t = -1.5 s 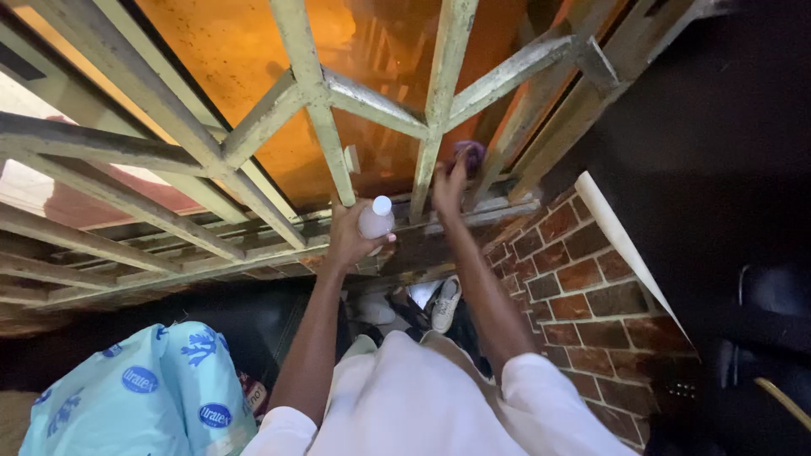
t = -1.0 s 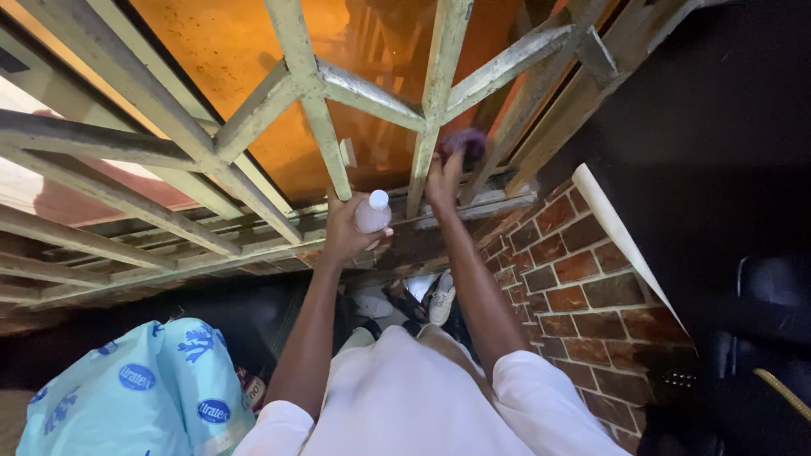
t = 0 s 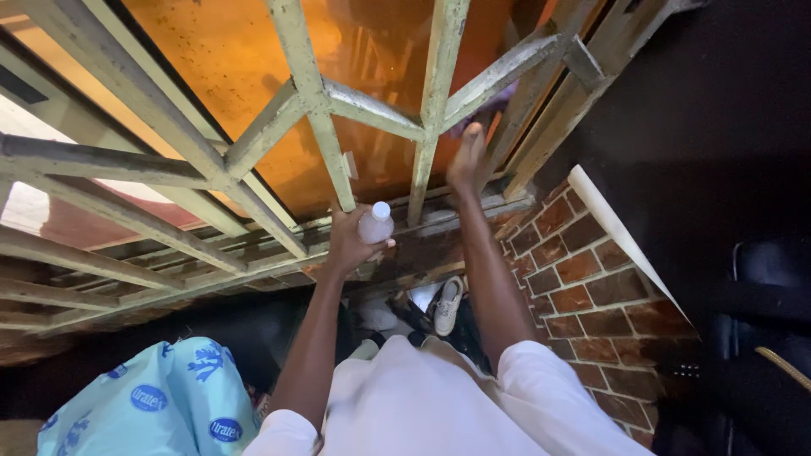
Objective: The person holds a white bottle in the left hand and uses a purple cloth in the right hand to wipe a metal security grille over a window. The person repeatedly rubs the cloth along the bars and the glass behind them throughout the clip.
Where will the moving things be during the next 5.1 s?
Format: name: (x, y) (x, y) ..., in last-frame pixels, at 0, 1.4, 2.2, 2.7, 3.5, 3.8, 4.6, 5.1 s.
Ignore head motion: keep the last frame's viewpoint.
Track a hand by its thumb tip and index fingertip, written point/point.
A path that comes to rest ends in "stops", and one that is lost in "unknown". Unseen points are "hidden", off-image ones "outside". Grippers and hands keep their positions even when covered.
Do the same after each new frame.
white plastic bottle: (375, 227) (372, 228) (373, 229) (373, 232) (373, 231) (375, 232) (385, 242) (407, 256)
purple cloth: (489, 104) (449, 152) (471, 81) (461, 136) (438, 144) (475, 129) (453, 147) (449, 148)
left hand: (393, 246)/(374, 210) (389, 247)/(371, 212) (390, 248)/(371, 211) (390, 251)/(371, 216) (390, 249)/(373, 214) (391, 250)/(375, 215) (408, 254)/(375, 227) (405, 227)/(412, 222)
right hand: (475, 133)/(470, 129) (431, 152)/(443, 147) (462, 133)/(452, 127) (464, 161)/(470, 136) (438, 171)/(423, 155) (473, 140)/(474, 123) (443, 166)/(433, 148) (442, 167)/(433, 146)

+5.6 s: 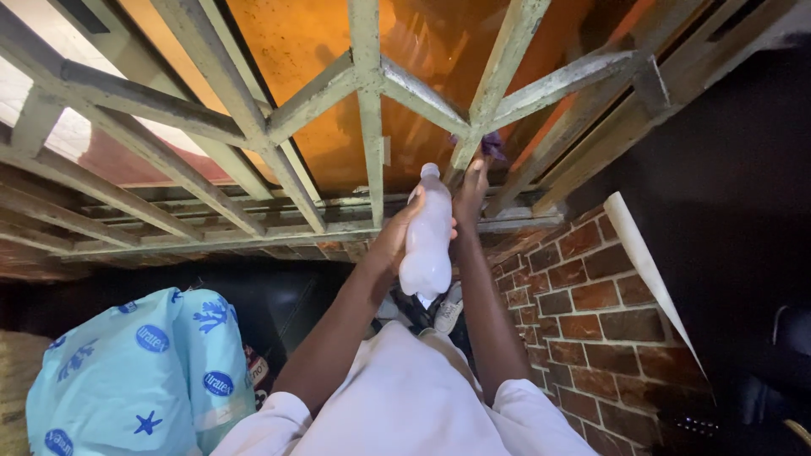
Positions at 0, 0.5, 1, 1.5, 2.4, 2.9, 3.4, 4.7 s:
white plastic bottle: (428, 236) (430, 238) (422, 228) (407, 230) (371, 235) (362, 211) (383, 205) (375, 207)
purple cloth: (488, 147) (489, 148) (488, 147) (497, 166) (424, 168) (422, 130) (435, 130) (412, 137)
left hand: (418, 191)/(447, 203) (418, 197)/(443, 203) (420, 194)/(443, 200) (408, 192)/(427, 205) (382, 262)/(383, 212) (377, 234)/(367, 186) (394, 226)/(386, 180) (388, 234)/(389, 191)
right hand: (480, 162)/(470, 141) (480, 165)/(471, 143) (481, 163)/(467, 145) (490, 189)/(494, 167) (374, 200)/(391, 181) (384, 174)/(399, 139) (398, 166)/(410, 146) (414, 168)/(402, 151)

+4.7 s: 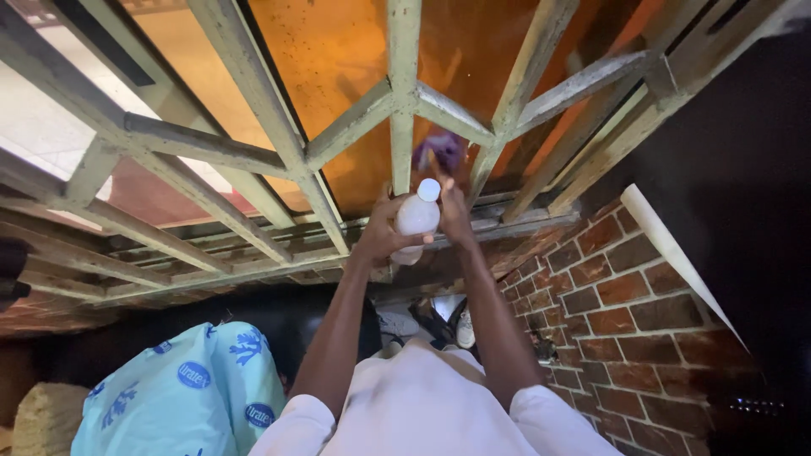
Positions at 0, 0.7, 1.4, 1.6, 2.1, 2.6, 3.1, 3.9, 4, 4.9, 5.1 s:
purple cloth: (441, 151) (454, 165) (430, 176) (439, 162) (468, 118) (470, 113) (421, 135) (421, 172) (439, 157) (440, 146) (430, 159)
right hand: (447, 180)/(431, 165) (414, 196)/(443, 160) (414, 208)/(406, 207) (441, 181)/(420, 183) (408, 181)/(422, 163) (399, 185)/(411, 163) (401, 178)/(412, 155) (421, 163)/(419, 157) (439, 150)/(440, 142) (408, 189)/(424, 148) (410, 200)/(420, 173)

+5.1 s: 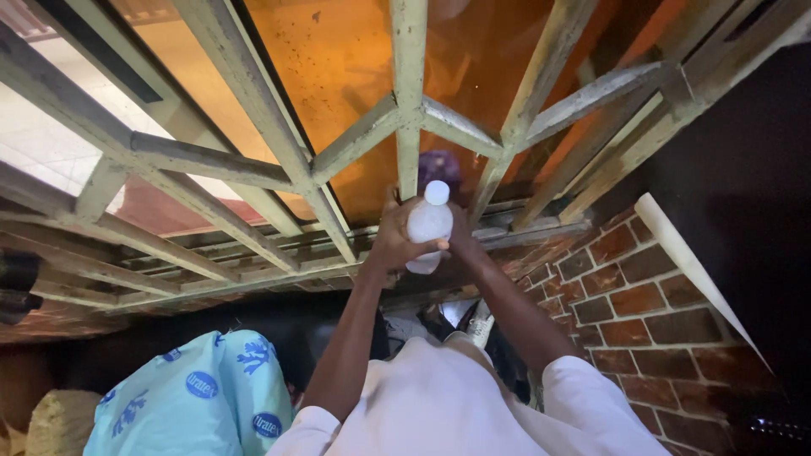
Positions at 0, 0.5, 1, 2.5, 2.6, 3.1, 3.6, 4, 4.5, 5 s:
white plastic bottle: (428, 227) (431, 250) (415, 246) (381, 242) (377, 242) (344, 239) (359, 224) stops
purple cloth: (438, 167) (436, 176) (433, 205) (428, 191) (430, 176) (433, 199) (446, 170) (465, 166) (462, 179) (440, 175)
left hand: (447, 250)/(437, 206) (450, 272)/(435, 226) (433, 267)/(418, 226) (408, 253)/(381, 220) (404, 253)/(379, 222) (378, 245)/(332, 217) (386, 235)/(355, 206) (387, 231)/(346, 205) stops
right hand: (418, 209)/(428, 181) (417, 201)/(420, 190) (430, 196)/(429, 196) (418, 202)/(438, 183) (425, 183)/(442, 164) (425, 214)/(427, 190) (414, 207)/(428, 162) (430, 183)/(459, 155) (433, 188)/(458, 163) (411, 216)/(435, 171)

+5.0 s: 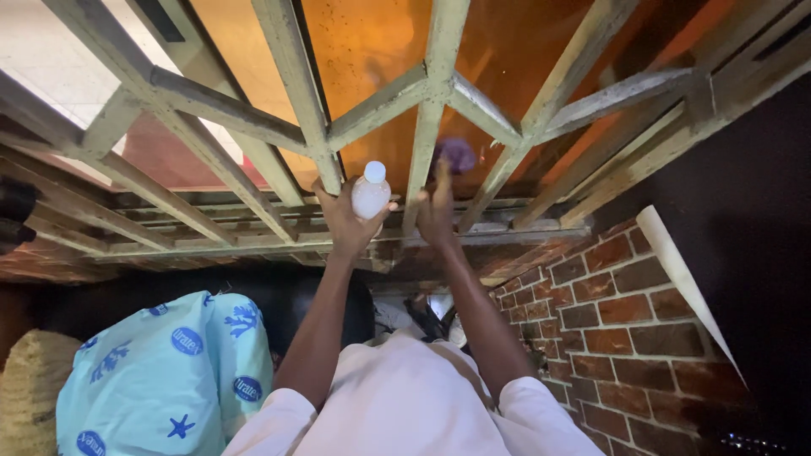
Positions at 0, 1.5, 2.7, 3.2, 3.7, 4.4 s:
purple cloth: (455, 156) (458, 130) (438, 181) (461, 134) (496, 118) (460, 126)
right hand: (422, 192)/(449, 152) (417, 161)/(421, 147) (418, 197)/(432, 171) (437, 177)/(438, 141) (439, 153)/(459, 126) (420, 171)/(446, 128)

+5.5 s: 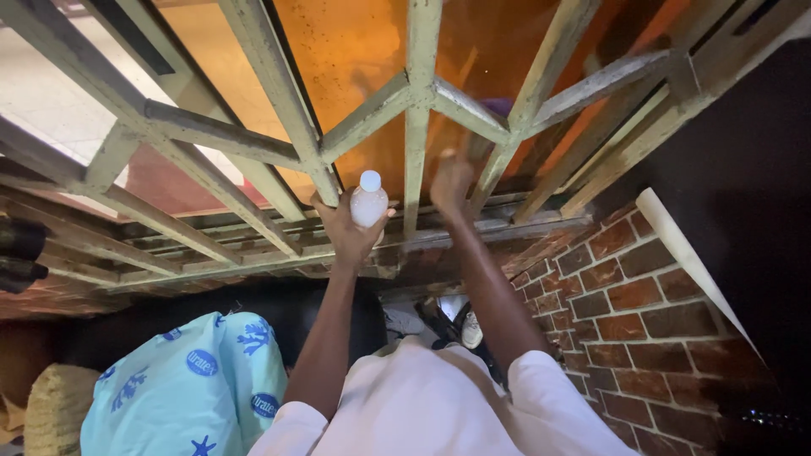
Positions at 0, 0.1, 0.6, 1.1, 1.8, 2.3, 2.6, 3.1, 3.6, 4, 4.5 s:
purple cloth: (495, 109) (508, 110) (432, 202) (435, 182) (434, 190) (447, 145) (431, 192) (437, 159) (477, 147) (465, 179) (433, 186)
right hand: (446, 147)/(469, 122) (461, 137)/(480, 122) (432, 201)/(440, 191) (428, 183)/(436, 180) (425, 193)/(421, 186) (435, 176)/(445, 154) (450, 182)/(429, 180) (423, 199)/(417, 170) (433, 157)/(452, 137) (443, 170)/(453, 162) (440, 188)/(425, 181)

